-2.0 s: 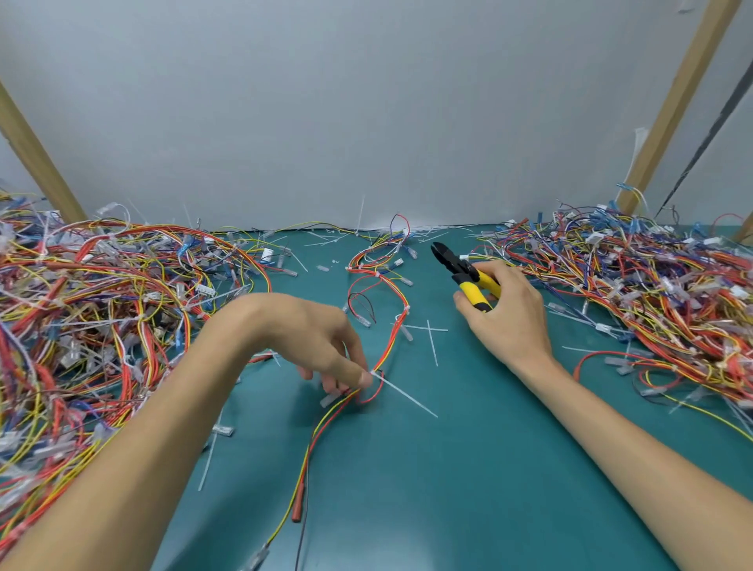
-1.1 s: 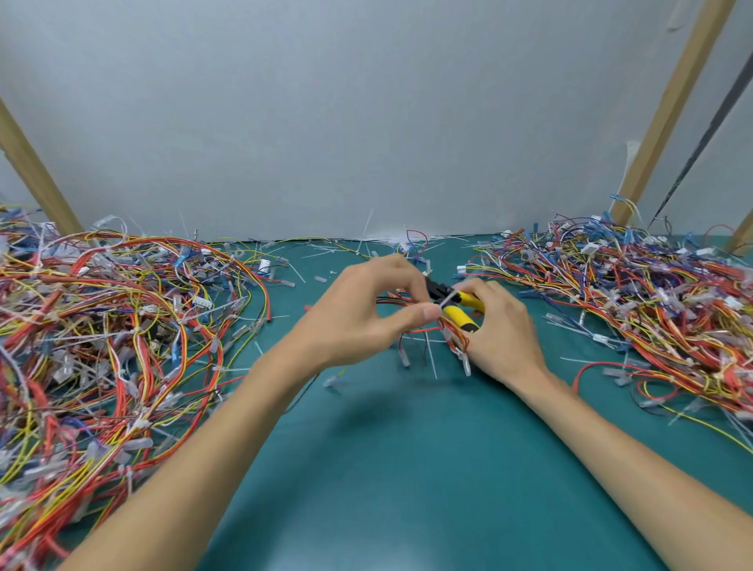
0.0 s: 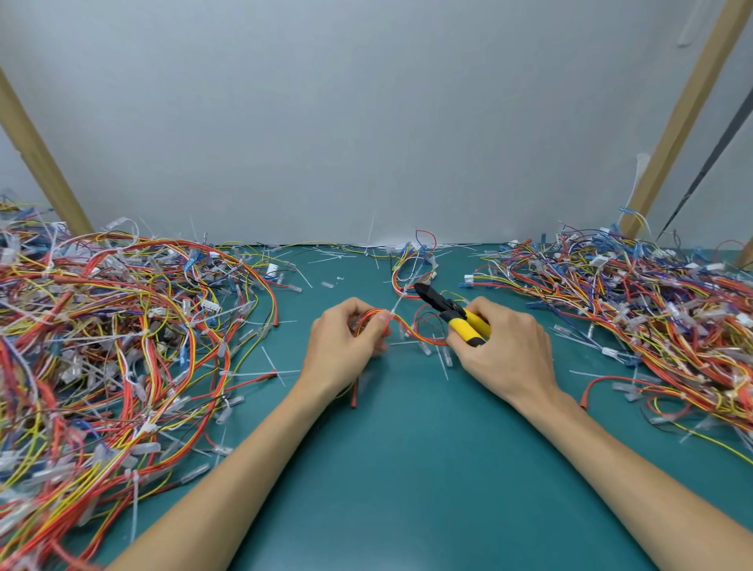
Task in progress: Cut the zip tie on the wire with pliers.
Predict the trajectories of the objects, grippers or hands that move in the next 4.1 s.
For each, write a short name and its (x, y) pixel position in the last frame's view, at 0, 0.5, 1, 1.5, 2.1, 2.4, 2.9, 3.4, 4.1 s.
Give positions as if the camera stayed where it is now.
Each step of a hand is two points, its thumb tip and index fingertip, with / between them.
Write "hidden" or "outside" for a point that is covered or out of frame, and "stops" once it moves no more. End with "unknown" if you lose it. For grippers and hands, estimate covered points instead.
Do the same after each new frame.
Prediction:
yellow and black pliers: (461, 321) (456, 325) (464, 320) (448, 330) (446, 340) stops
red and yellow wire harness: (421, 336) (418, 338) (415, 340) (408, 338) (416, 323) stops
left hand: (384, 310)/(379, 325) (382, 311)/(383, 340) (372, 304)/(368, 341) (367, 304)/(373, 332) (383, 312)/(388, 333) (384, 314)/(389, 340) (395, 335)/(391, 350) stops
right hand: (450, 332)/(467, 327) (449, 339)/(459, 323) (457, 333)/(474, 330) (442, 349)/(448, 320) (441, 354)/(449, 339) (442, 358)/(447, 334) (441, 359)/(442, 335) (443, 359)/(448, 340) (445, 357)/(453, 344)

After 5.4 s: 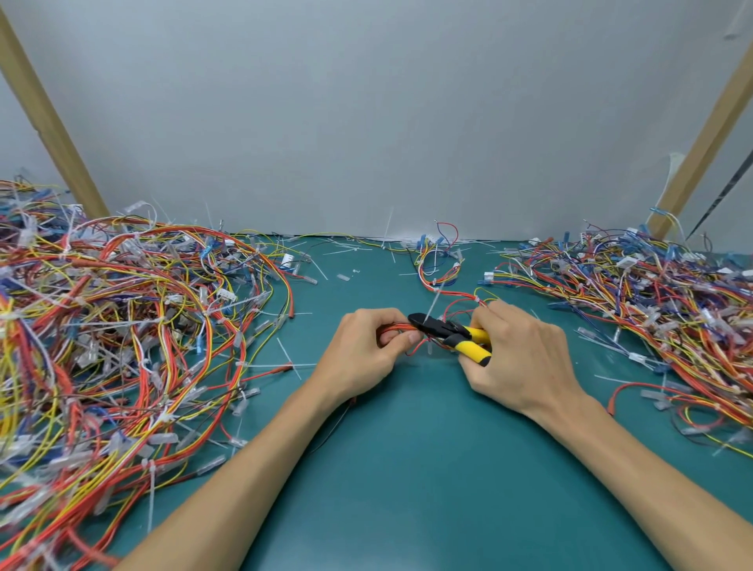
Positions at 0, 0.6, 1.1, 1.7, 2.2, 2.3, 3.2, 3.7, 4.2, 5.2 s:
left hand: (416, 332)/(411, 346) (417, 331)/(412, 347) (418, 328)/(413, 346) (415, 325)/(413, 342) (412, 325)/(413, 340) (410, 324)/(412, 339) (416, 322)/(410, 330) (420, 326)/(411, 336) (421, 328)/(414, 336) (402, 327)/(404, 327)

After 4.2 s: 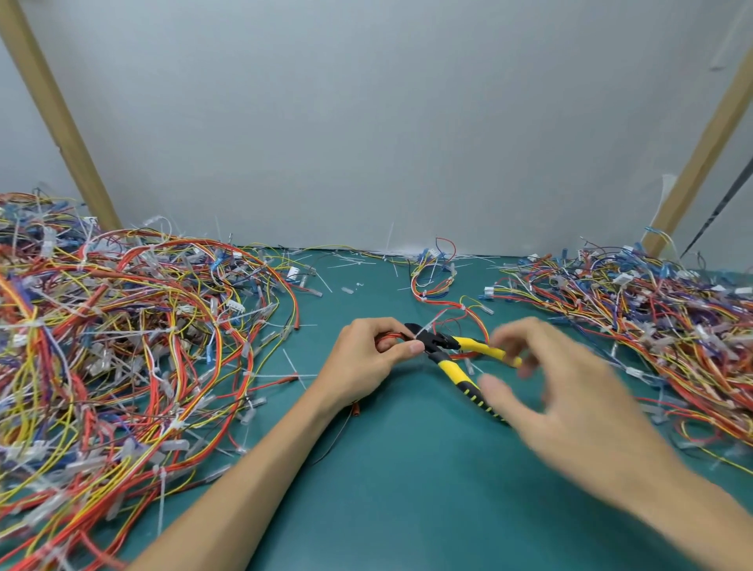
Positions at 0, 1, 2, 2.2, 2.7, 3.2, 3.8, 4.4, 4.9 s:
yellow and black pliers: (462, 360) (458, 356) (481, 334) (508, 320) (536, 312) (543, 324) (539, 318) (540, 316) (532, 316)
red and yellow wire harness: (447, 313) (446, 318) (446, 355) (467, 360) (503, 395) (498, 400) (477, 400) (480, 397) (492, 417)
left hand: (423, 341)/(416, 349) (404, 340)/(406, 340) (423, 350)/(411, 348) (433, 361)/(418, 365) (451, 431)/(433, 411) (421, 331)/(407, 353) (380, 272)/(388, 262) (391, 262)/(396, 268) (407, 331)/(425, 337)
right hand: (474, 376)/(485, 339) (448, 371)/(460, 347) (470, 351)/(483, 336) (488, 328)/(499, 326) (510, 311)/(515, 317) (523, 309)/(517, 335) (520, 310)/(509, 331) (520, 310)/(510, 331) (506, 318)/(505, 324)

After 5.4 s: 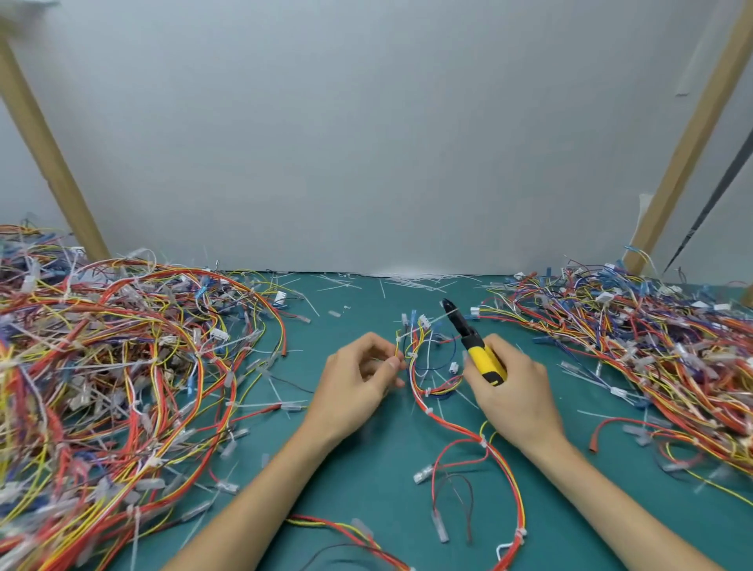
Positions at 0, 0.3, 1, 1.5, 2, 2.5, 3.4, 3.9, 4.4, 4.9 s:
yellow and black pliers: (479, 352) (476, 354) (461, 368) (456, 373) stops
left hand: (391, 362)/(395, 365) (374, 342)/(388, 352) (404, 370)/(404, 381) (401, 370)/(406, 377) (402, 363)/(414, 377) (403, 366)/(416, 382) (401, 366)/(418, 378) (399, 364)/(420, 369) (401, 365)/(421, 369) (411, 362)/(406, 367)
right hand: (463, 358)/(490, 376) (467, 367)/(491, 370) (460, 393)/(466, 361) (456, 394)/(466, 366) (455, 393)/(466, 373) (451, 391)/(461, 369) (454, 392)/(459, 365) (454, 393)/(460, 362) (457, 392)/(466, 374) (457, 393)/(466, 377)

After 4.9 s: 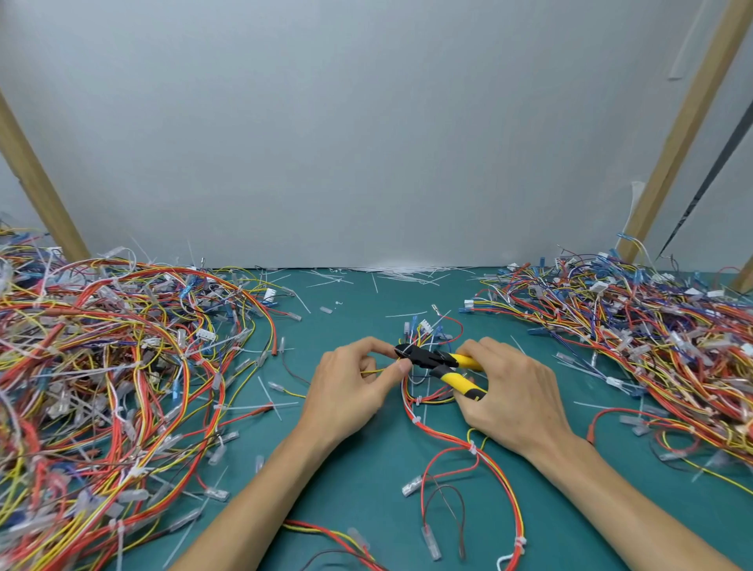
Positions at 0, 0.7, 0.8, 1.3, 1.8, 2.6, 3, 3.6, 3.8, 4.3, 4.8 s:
yellow and black pliers: (451, 371) (458, 373) (457, 375) (455, 382) (457, 375) (447, 376) (452, 375) (512, 330) (549, 321) (549, 352) (590, 368)
red and yellow wire harness: (473, 449) (477, 465) (482, 472) (489, 481) (484, 479) (482, 471) stops
left hand: (405, 357)/(400, 362) (407, 364)/(409, 359) (401, 362)/(404, 368) (406, 382)/(420, 378) (413, 370)/(408, 354) (379, 353)/(391, 364) (381, 352)/(391, 365) (373, 342)/(380, 351) (371, 343)/(378, 354) (393, 398)/(403, 391) (438, 391)/(397, 379)
right hand: (452, 388)/(461, 371) (448, 393)/(450, 370) (448, 393)/(448, 370) (449, 401)/(441, 374) (448, 389)/(460, 377) (451, 391)/(466, 381) (457, 392)/(468, 384) (484, 353)/(498, 351) (492, 331)/(513, 311) (488, 349)/(492, 327) (490, 351)/(477, 343)

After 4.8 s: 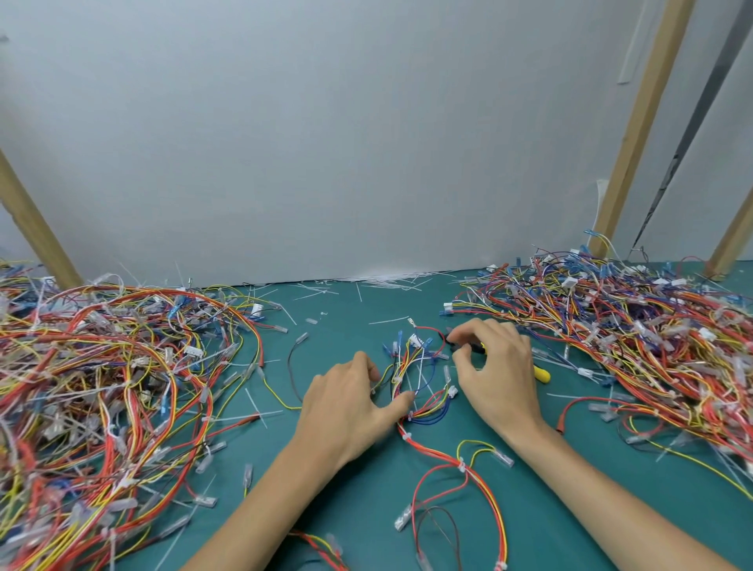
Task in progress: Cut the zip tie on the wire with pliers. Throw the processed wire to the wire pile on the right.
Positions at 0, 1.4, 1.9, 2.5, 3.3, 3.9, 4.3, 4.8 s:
red and yellow wire harness: (460, 465) (413, 392) (430, 392) (448, 304) (605, 323) (606, 391) (600, 344) (600, 344)
left hand: (413, 390)/(376, 382) (382, 331)/(372, 296) (411, 332)/(424, 289) (389, 326)/(408, 325) (533, 462)/(554, 396) (392, 388)/(392, 356) (383, 395)/(388, 361) (296, 341)/(309, 331)
right hand: (463, 349)/(450, 343) (385, 350)/(389, 306) (398, 343)/(415, 280) (418, 265)/(447, 200) (566, 231)/(534, 184) (544, 321)/(553, 294) (377, 364)/(369, 339) (375, 366)/(369, 341)

